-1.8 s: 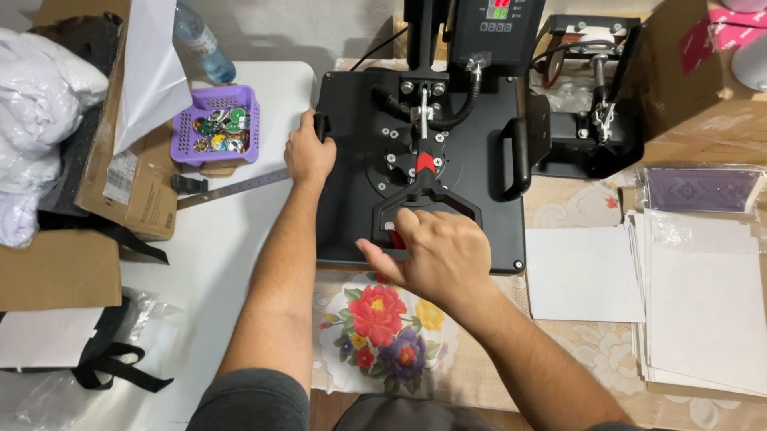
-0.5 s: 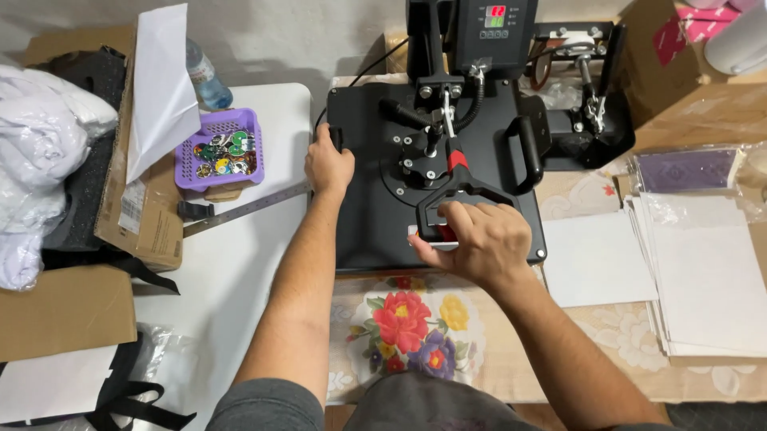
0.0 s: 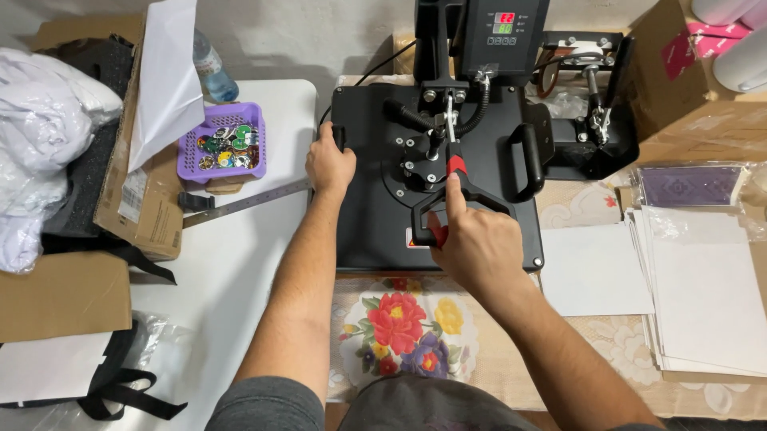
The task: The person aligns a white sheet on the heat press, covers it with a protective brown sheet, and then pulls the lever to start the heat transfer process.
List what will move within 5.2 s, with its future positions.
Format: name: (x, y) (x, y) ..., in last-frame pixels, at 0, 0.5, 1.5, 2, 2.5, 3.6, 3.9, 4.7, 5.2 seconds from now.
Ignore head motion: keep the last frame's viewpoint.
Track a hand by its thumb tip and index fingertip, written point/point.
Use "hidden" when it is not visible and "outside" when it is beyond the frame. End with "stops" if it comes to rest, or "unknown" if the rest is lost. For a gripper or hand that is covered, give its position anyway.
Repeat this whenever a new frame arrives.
left hand: (342, 153)/(328, 128) (342, 153)/(328, 129) (342, 153)/(328, 128) (342, 137)/(329, 128) stops
right hand: (446, 229)/(457, 177) (444, 221)/(455, 179) (445, 218)/(456, 178) (445, 218)/(455, 179) (445, 217)/(452, 181) (447, 218)/(449, 182) (447, 218)/(449, 184) (447, 218)/(450, 184) (448, 223)/(450, 200)

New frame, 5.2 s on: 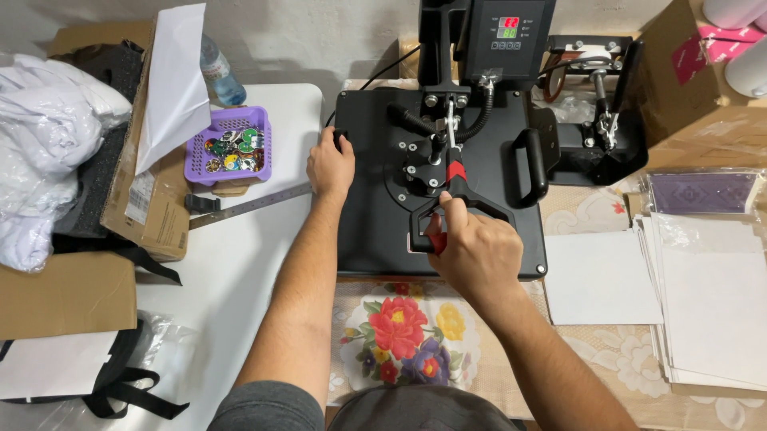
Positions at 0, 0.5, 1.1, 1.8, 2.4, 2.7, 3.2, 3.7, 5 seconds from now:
right hand: (447, 227)/(449, 204) (449, 235)/(445, 200) (449, 242)/(442, 198) (449, 220)/(447, 188) (448, 219)/(445, 192) (447, 217)/(448, 189) (448, 219)/(445, 191) (441, 233)/(442, 204) (446, 226)/(443, 204)

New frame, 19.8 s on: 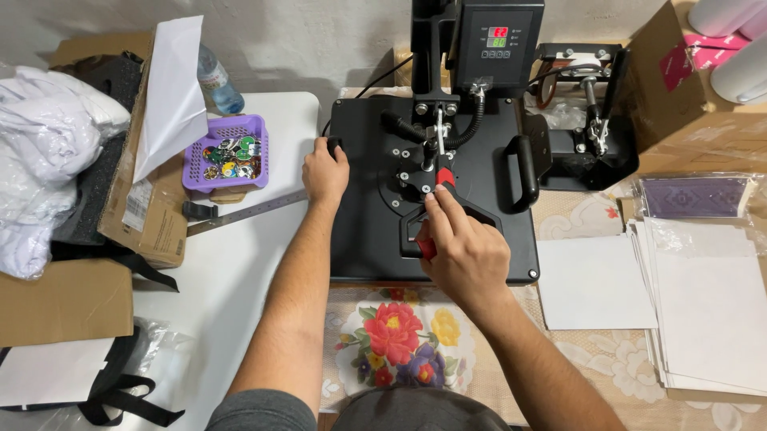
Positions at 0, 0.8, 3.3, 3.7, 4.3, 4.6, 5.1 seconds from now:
black heat press lever with red grip: (448, 201) (448, 203) (486, 195) (447, 205) (438, 203) stops
right hand: (437, 228)/(430, 199) (437, 228)/(430, 198) (491, 239)/(481, 246) (429, 226)/(427, 219) (431, 226)/(423, 193) (432, 229)/(422, 198) (427, 236)/(424, 199)

